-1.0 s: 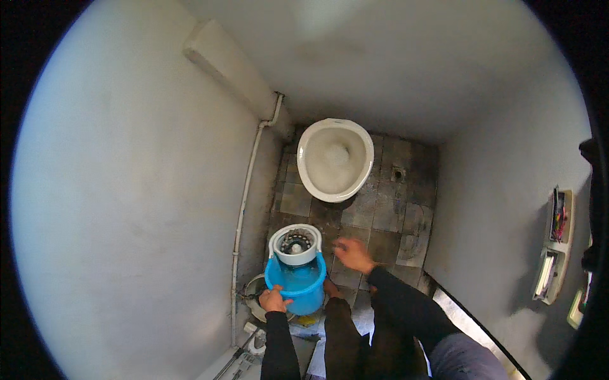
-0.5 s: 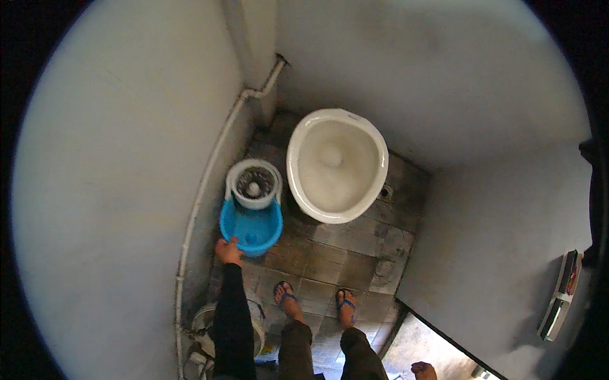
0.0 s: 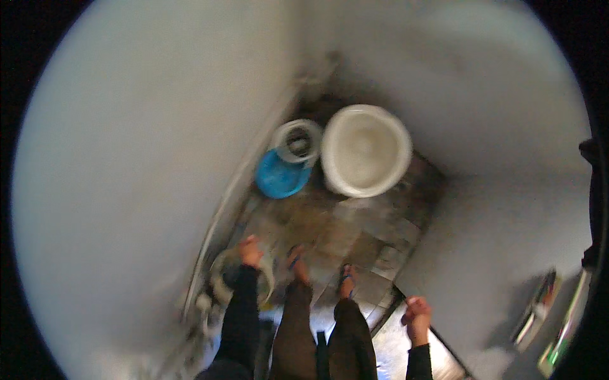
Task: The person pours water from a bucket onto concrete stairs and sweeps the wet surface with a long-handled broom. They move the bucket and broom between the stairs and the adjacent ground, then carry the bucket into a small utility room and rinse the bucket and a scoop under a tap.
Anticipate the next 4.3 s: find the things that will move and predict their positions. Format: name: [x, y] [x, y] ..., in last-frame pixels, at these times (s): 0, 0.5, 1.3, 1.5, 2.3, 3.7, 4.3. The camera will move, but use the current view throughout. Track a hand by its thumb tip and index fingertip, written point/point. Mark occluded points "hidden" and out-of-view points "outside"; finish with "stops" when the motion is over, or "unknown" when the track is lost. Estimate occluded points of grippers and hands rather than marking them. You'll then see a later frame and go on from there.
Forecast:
left hand: [261, 250]/[256, 240] [255, 295]/[259, 290] [210, 314]/[217, 300] [253, 294]/[261, 285] [248, 282]/[254, 288] [277, 306]/[277, 308] unknown
right hand: [413, 301]/[410, 304] [284, 298]/[283, 297] [238, 289]/[235, 288] [261, 293]/[264, 285] [355, 279]/[357, 266] [424, 360]/[419, 362] outside

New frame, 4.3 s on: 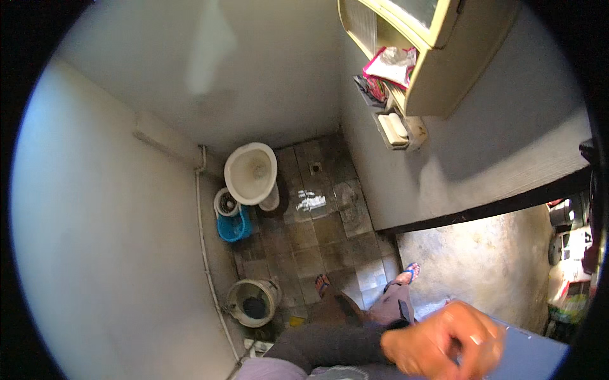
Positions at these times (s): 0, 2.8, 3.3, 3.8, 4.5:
blue spin-mop bucket with white wringer: [231, 216] [245, 233] [329, 217] [350, 205] hidden
left hand: [446, 377]/[442, 370] [259, 260]/[259, 261] [342, 250]/[340, 249] [345, 264]/[340, 265] [448, 251]/[451, 251]

